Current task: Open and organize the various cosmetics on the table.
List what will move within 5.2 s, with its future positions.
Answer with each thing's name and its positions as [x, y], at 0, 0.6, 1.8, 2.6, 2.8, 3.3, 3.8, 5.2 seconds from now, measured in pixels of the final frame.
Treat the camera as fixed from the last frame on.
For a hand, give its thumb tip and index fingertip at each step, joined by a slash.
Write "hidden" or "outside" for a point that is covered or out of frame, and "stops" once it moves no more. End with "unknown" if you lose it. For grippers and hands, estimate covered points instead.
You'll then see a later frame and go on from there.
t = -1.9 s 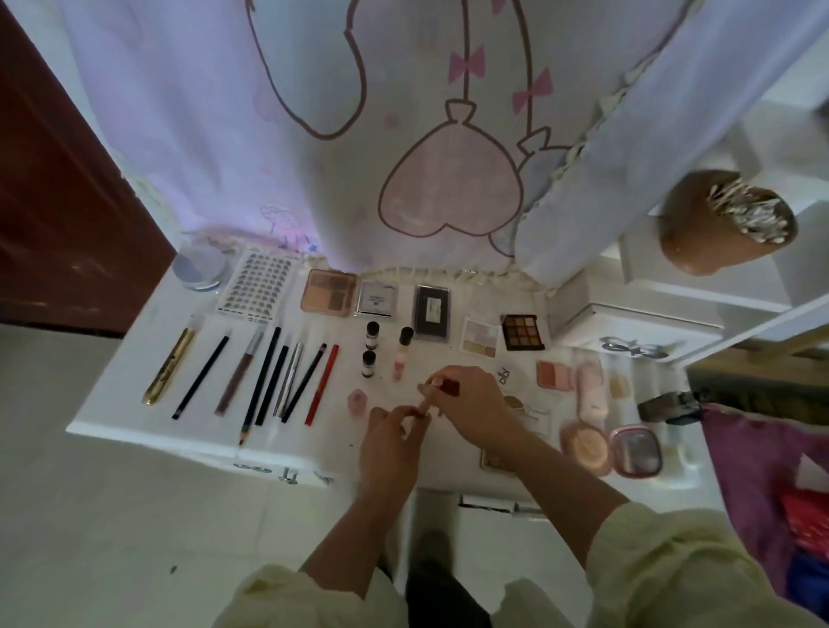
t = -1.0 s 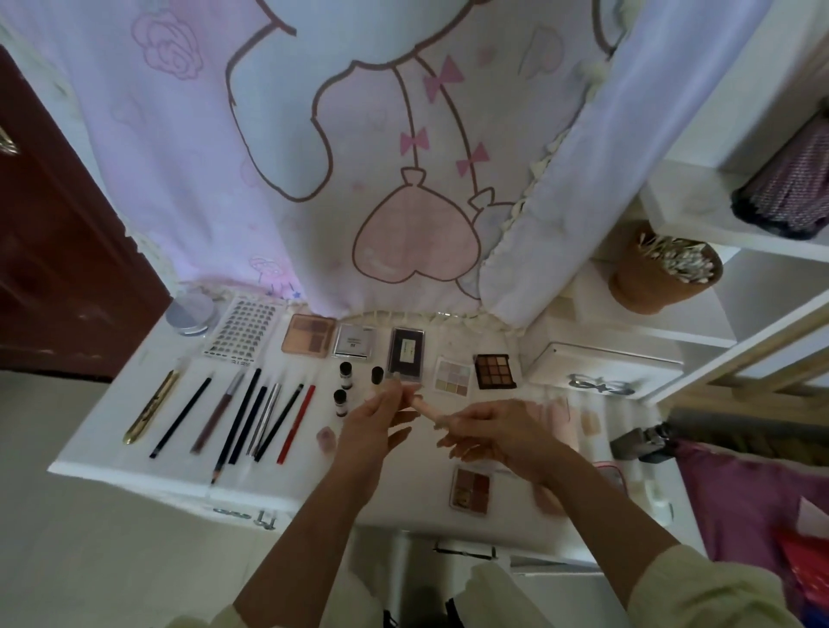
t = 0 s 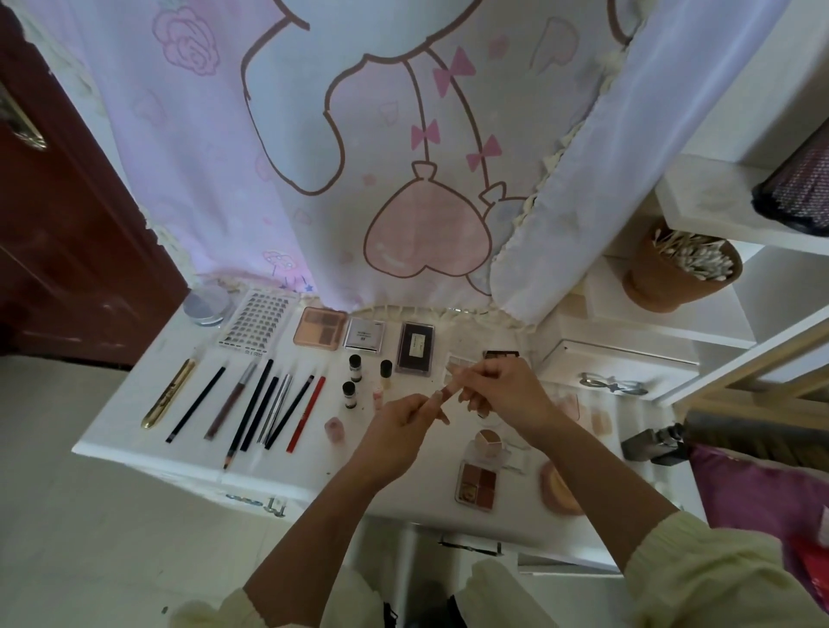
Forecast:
slim peach lip gloss tube: [434, 403] [435, 404] [427, 409] [392, 401] [399, 398] [417, 410] [423, 394] [427, 392]
slim peach applicator cap: [455, 386] [457, 391] [462, 392] [480, 362] [489, 354] [463, 384] [454, 393] [448, 393]
left hand: [435, 387]/[443, 412] [430, 384]/[442, 416] [420, 393]/[434, 420] [395, 382]/[411, 401] [416, 389]/[414, 402] [424, 404]/[422, 400] [428, 391]/[425, 381] [405, 403]/[399, 384]
right hand: [452, 367]/[453, 386] [457, 385]/[454, 381] [468, 379]/[458, 384] [491, 375]/[470, 381] [479, 375]/[461, 379] [450, 393]/[454, 393] [439, 402]/[445, 395] [448, 386]/[445, 355]

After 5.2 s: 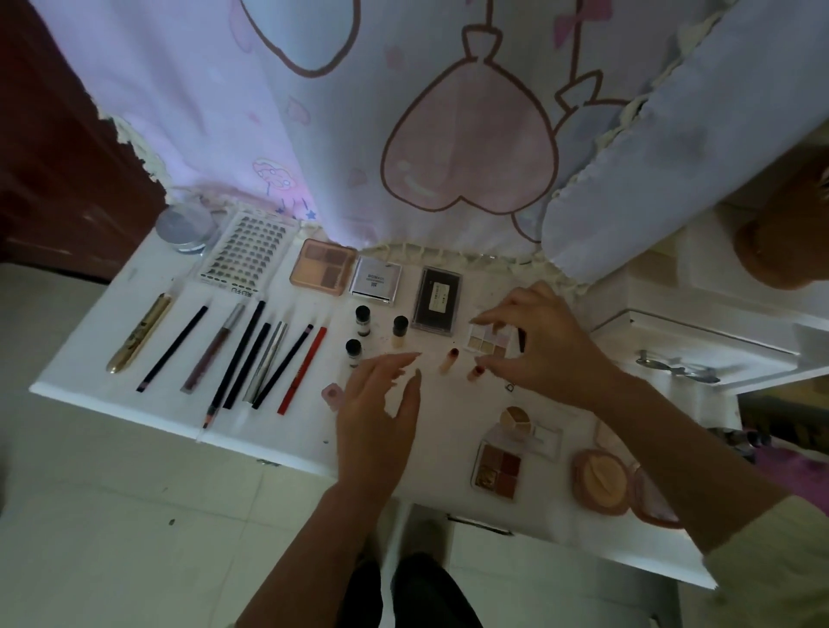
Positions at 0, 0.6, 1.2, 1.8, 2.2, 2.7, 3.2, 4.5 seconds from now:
frosted pink lip tint bottle: [334, 399] [320, 419] [338, 412] [376, 423] [371, 419] [368, 442] [378, 415] [383, 424]
frosted pink applicator cap: [330, 392] [328, 396] [357, 391] [402, 411] [389, 446] [380, 420] [405, 397] [414, 420]
left hand: [417, 379]/[412, 356] [338, 409]/[326, 390] [358, 408]/[349, 392] [374, 425]/[383, 405] [347, 399]/[371, 380] [346, 377]/[391, 382] [371, 386]/[395, 432] [372, 393]/[394, 427]
right hand: [474, 360]/[474, 319] [309, 390]/[323, 380] [355, 378]/[355, 380] [398, 386]/[400, 402] [394, 423]/[400, 439] [379, 396]/[372, 400] [406, 371]/[405, 390] [400, 402]/[410, 408]

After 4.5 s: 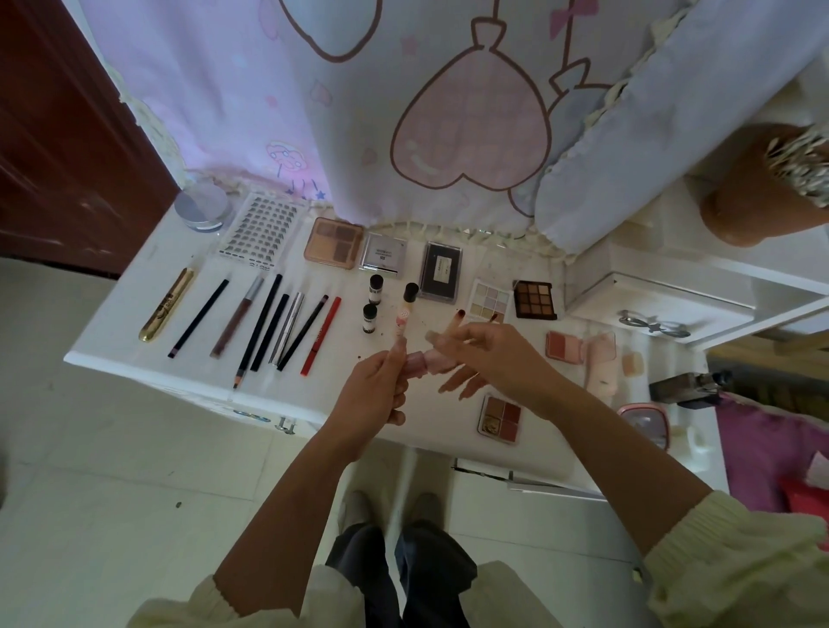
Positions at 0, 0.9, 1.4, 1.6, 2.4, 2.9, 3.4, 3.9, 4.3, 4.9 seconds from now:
frosted pink applicator cap: [440, 360] [445, 368] [450, 359] [451, 367] [460, 360] [461, 358] [465, 359] [475, 354] [481, 343] [535, 330]
left hand: [403, 339]/[421, 371] [410, 352]/[421, 378] [412, 343]/[425, 369] [417, 343]/[431, 369] [416, 340]/[435, 359] [414, 335]/[433, 352] [416, 338]/[435, 357] [403, 332]/[428, 351] [393, 334]/[429, 347] [415, 353]/[429, 362]
right hand: [430, 343]/[434, 353] [435, 344]/[437, 370] [444, 354]/[440, 348] [440, 340]/[445, 373] [451, 341]/[453, 370] [450, 334]/[459, 368] [455, 337]/[460, 367] [469, 323]/[468, 371] [485, 323]/[469, 347] [548, 327]/[520, 336]

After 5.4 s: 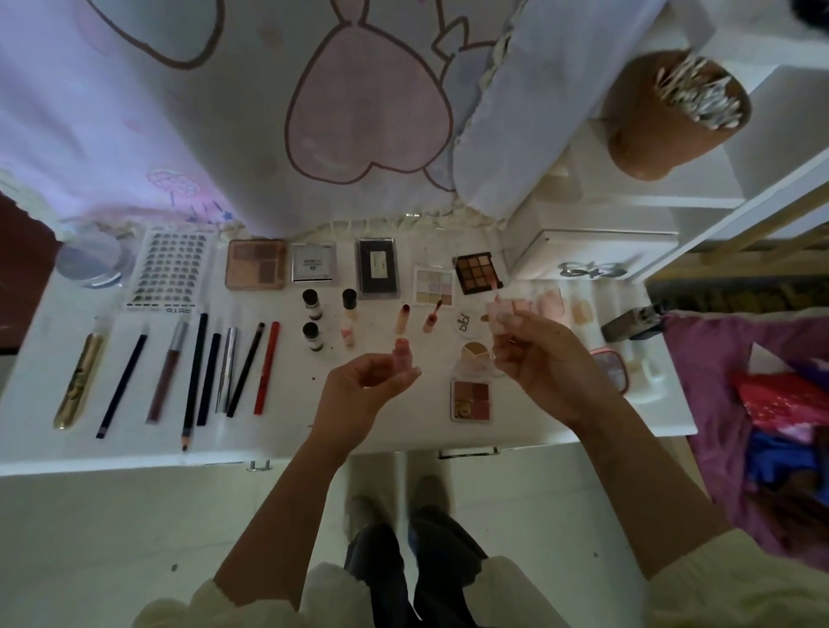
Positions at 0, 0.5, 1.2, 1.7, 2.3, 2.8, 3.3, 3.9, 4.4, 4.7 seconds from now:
frosted pink applicator cap: [500, 317] [449, 339] [423, 357] [434, 358] [438, 360] hidden hidden hidden hidden hidden
pale pink lipstick with silver sleeve: [347, 334] [347, 334] [347, 334] [347, 334] [347, 334] [351, 333] [371, 345] [370, 371] [397, 378] [411, 377]
pale pink lipstick cap: [348, 342] [348, 342] [348, 342] [348, 342] [348, 342] [351, 343] [353, 361] [356, 376] [389, 389] [401, 388]
left hand: [414, 368]/[408, 359] [413, 364]/[399, 355] [406, 371]/[390, 360] [408, 369]/[394, 356] [406, 372]/[393, 355] [348, 361]/[337, 350] [361, 375]/[341, 357] [333, 372]/[338, 362] [388, 383]/[391, 405] [415, 377]/[404, 416]
right hand: [496, 319]/[494, 317] [440, 356]/[444, 341] [418, 361]/[411, 344] [424, 357]/[425, 345] [426, 367]/[432, 341] [349, 322]/[347, 305] [359, 324]/[366, 330] [363, 356]/[365, 369] [387, 352]/[397, 373] [405, 350]/[417, 374]

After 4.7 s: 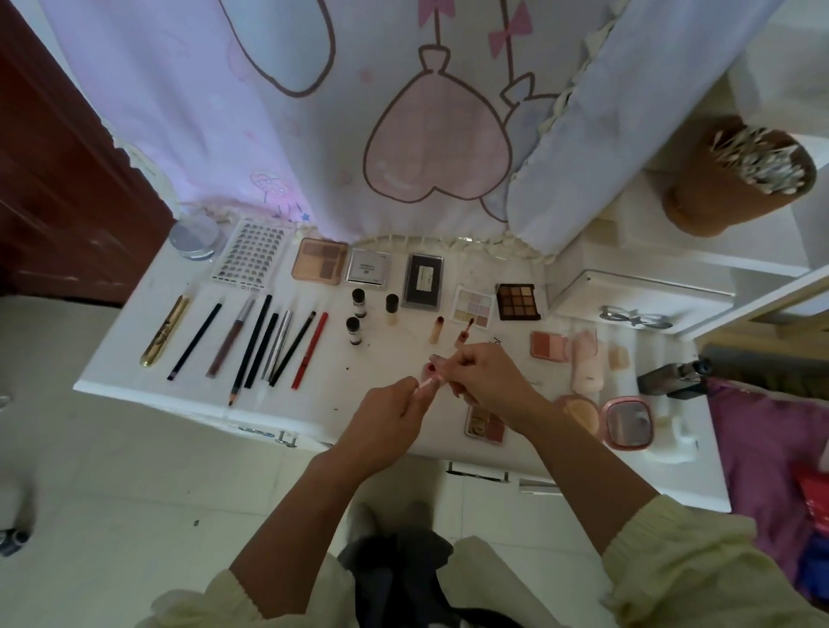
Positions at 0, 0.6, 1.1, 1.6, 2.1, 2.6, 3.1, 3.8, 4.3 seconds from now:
pale pink lipstick with silver sleeve: [434, 382] [424, 366] [418, 348] [457, 370] [428, 398] [428, 399] [425, 406] [472, 413] [454, 412]
pale pink lipstick cap: [424, 391] [401, 376] [348, 348] [363, 358] [399, 367] [406, 366] [406, 403] [414, 393] [416, 401]
left hand: [435, 379]/[419, 413] [426, 369]/[408, 390] [353, 343]/[368, 357] [367, 348]/[387, 364] [409, 369]/[432, 384] [414, 370]/[438, 381] [423, 378]/[443, 389] [429, 395]/[429, 382] [428, 402]/[419, 394]
right hand: [431, 354]/[438, 379] [421, 342]/[429, 359] [427, 344]/[417, 351] [445, 377]/[437, 370] [439, 396]/[419, 400] [438, 397]/[422, 406] [427, 424]/[422, 426] [453, 416]/[458, 413] [446, 405]/[455, 399]

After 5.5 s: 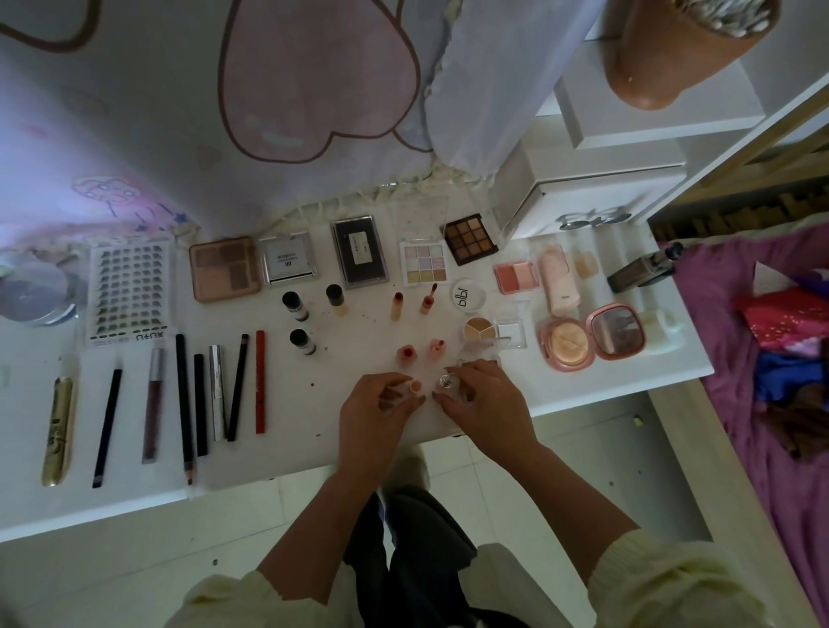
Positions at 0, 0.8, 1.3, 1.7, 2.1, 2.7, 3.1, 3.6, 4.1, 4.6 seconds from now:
small white bottle with black cap: [302, 342] [302, 342] [306, 343] [326, 355] [333, 371] [340, 377] [329, 407] [332, 414] [336, 411] [351, 409]
left hand: [419, 394]/[406, 381] [308, 373]/[290, 355] [304, 351]/[299, 334] [315, 357]/[325, 356] [309, 365]/[330, 392] [317, 364]/[338, 392] [309, 385]/[321, 427] [312, 393]/[324, 432] [320, 394]/[335, 409] [324, 400]/[333, 413]
right hand: [436, 392]/[447, 370] [323, 345]/[328, 317] [296, 324]/[310, 331] [329, 324]/[337, 345] [343, 350]/[342, 357] [344, 353]/[345, 359] [340, 392]/[341, 393] [344, 403]/[347, 398] [345, 398]/[351, 395] [357, 415]/[354, 386]

